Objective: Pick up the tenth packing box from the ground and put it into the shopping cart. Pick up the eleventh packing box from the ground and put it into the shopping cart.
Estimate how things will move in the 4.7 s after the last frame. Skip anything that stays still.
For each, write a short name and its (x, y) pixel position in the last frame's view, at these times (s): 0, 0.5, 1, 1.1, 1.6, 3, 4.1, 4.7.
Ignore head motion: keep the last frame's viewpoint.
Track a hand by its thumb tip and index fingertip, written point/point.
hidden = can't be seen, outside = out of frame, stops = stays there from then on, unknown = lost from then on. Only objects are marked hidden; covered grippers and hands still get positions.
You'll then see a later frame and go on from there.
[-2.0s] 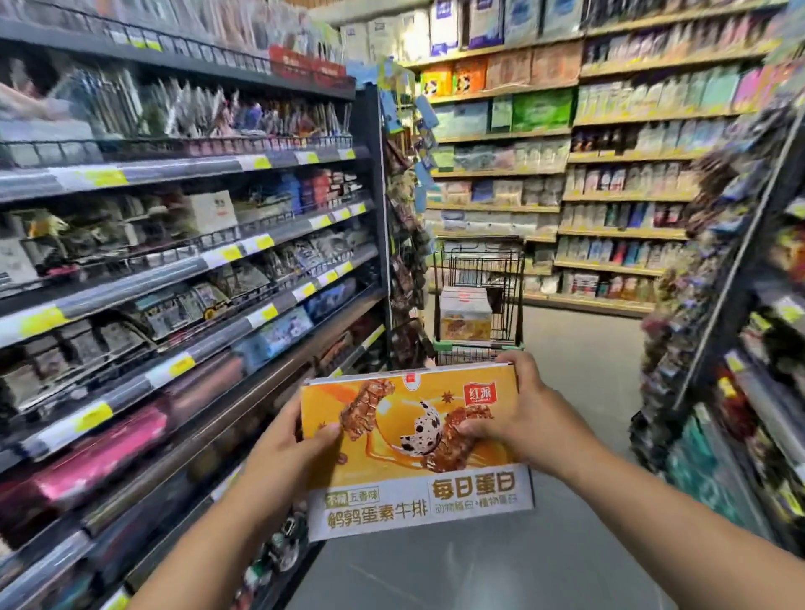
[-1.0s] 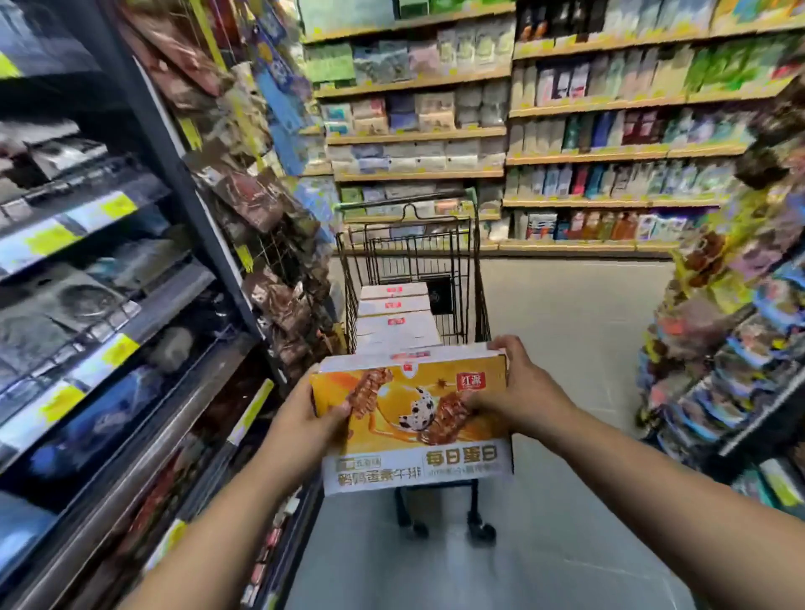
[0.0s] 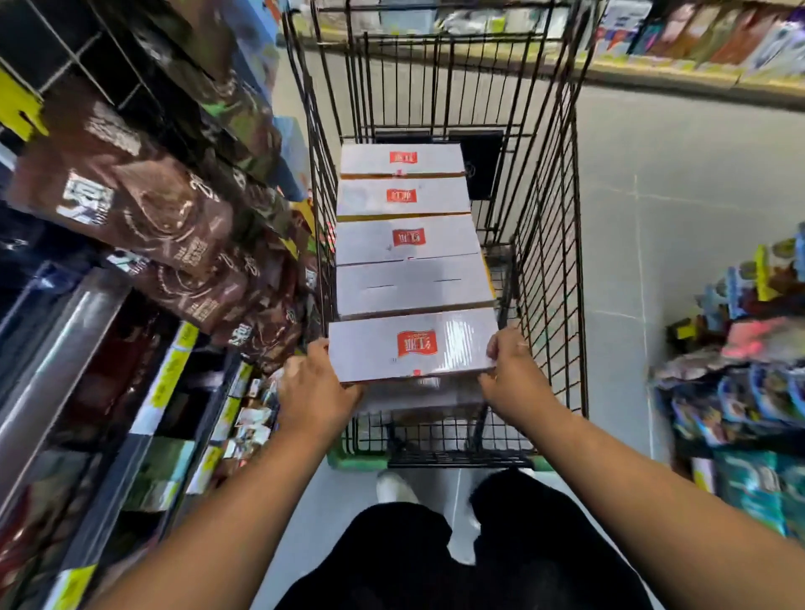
yellow and white snack box: (413, 356) (417, 357) (411, 413) (411, 413) (411, 413) hidden hidden hidden
left hand: (362, 381)/(330, 343) (367, 360)/(319, 318) outside outside unknown
right hand: (487, 376)/(492, 354) (476, 354)/(477, 307) (476, 485)/(434, 418) outside/(380, 516) unknown

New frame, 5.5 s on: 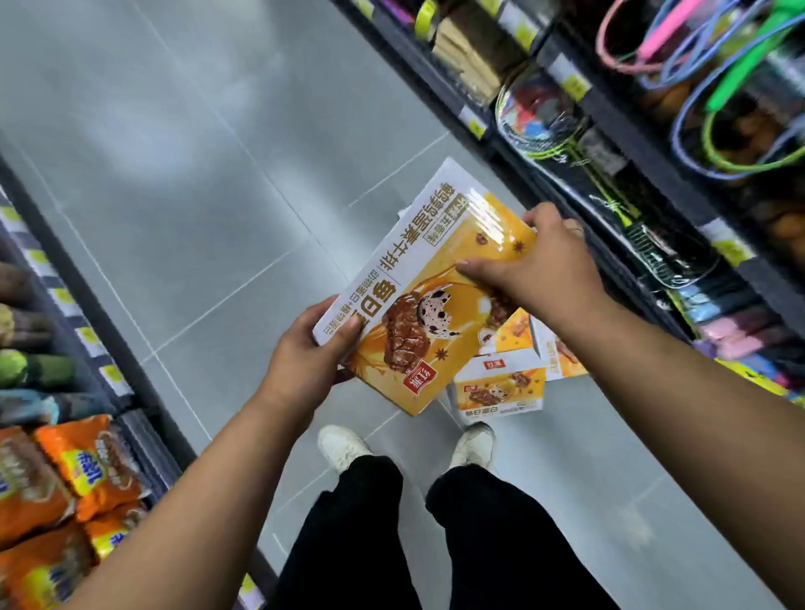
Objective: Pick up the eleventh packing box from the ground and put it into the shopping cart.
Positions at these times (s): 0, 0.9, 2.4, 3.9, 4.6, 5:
yellow and white snack box: (425, 287) hidden hidden hidden outside outside

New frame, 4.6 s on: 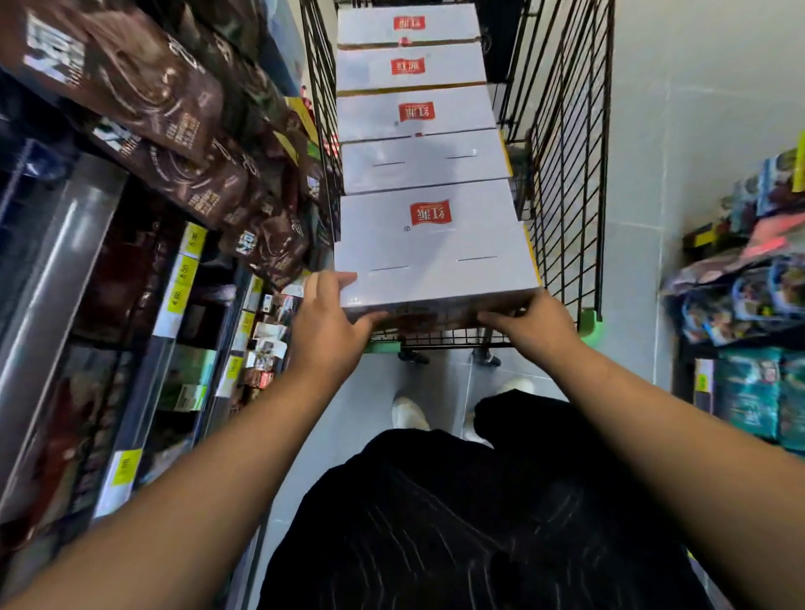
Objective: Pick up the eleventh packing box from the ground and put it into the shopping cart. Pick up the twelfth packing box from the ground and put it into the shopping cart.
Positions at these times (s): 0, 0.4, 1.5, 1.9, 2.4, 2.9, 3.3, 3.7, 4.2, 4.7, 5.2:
right hand: (475, 315)/(498, 302) (471, 316)/(482, 294) unknown

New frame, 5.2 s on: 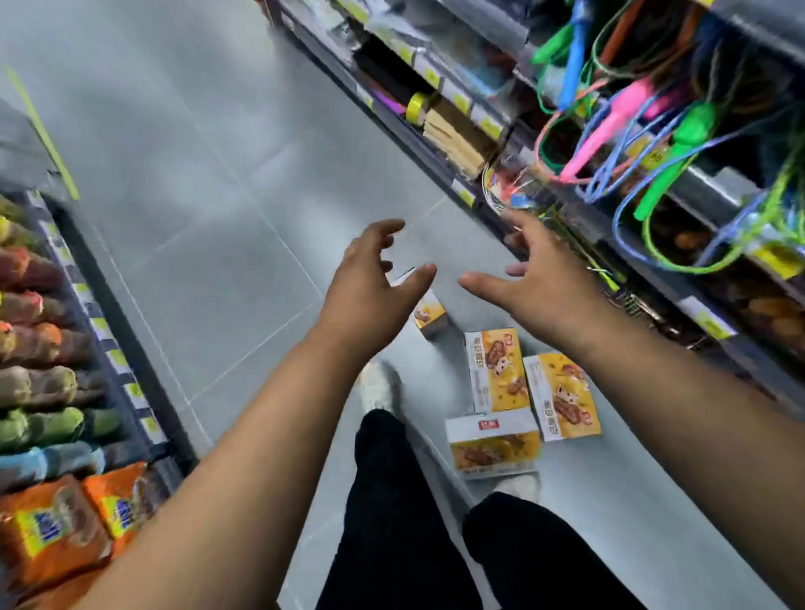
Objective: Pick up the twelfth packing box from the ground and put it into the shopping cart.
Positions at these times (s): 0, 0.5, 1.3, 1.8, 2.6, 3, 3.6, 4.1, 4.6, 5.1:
yellow and white snack box: (426, 311) (426, 311) (388, 322) (384, 323) (444, 224) hidden hidden hidden hidden hidden
left hand: (429, 260)/(402, 218) (415, 288)/(401, 278) (373, 311)/(353, 311) (359, 309)/(346, 306) (344, 192)/(329, 171) unknown
right hand: (457, 278)/(497, 210) (416, 303)/(443, 281) (387, 312)/(395, 314) (391, 309)/(415, 302) (465, 220)/(534, 159) unknown

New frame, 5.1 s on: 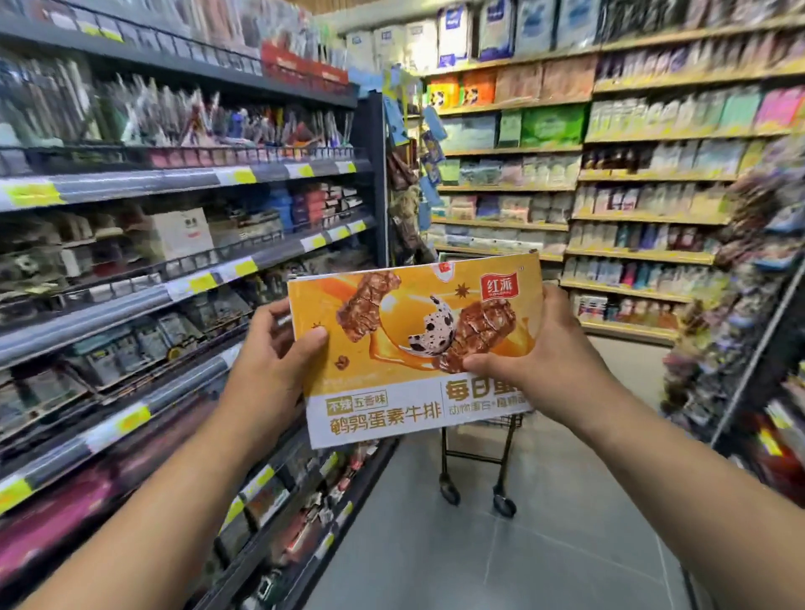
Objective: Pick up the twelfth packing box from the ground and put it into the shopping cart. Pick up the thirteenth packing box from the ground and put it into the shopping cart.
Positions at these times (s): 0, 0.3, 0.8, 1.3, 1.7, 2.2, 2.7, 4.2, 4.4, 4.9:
yellow and white snack box: (418, 348) (454, 272) (495, 253) (498, 243) (483, 243) (475, 264) (471, 288) (470, 298) stops
left hand: (327, 325)/(312, 301) (406, 256)/(391, 245) (460, 238)/(449, 236) (464, 235)/(459, 231) (459, 237)/(454, 235) (458, 257)/(454, 255) (454, 285)/(452, 281) (485, 199)/(473, 183) (489, 194)/(473, 176) (449, 193)/(437, 175)
right hand: (461, 354)/(526, 275) (483, 281)/(540, 237) (514, 258)/(550, 231) (510, 246)/(538, 226) (494, 245)/(517, 230) (485, 267)/(505, 258) (480, 292)/(496, 283) (492, 202)/(501, 180) (501, 192)/(505, 167) (463, 191)/(456, 171)

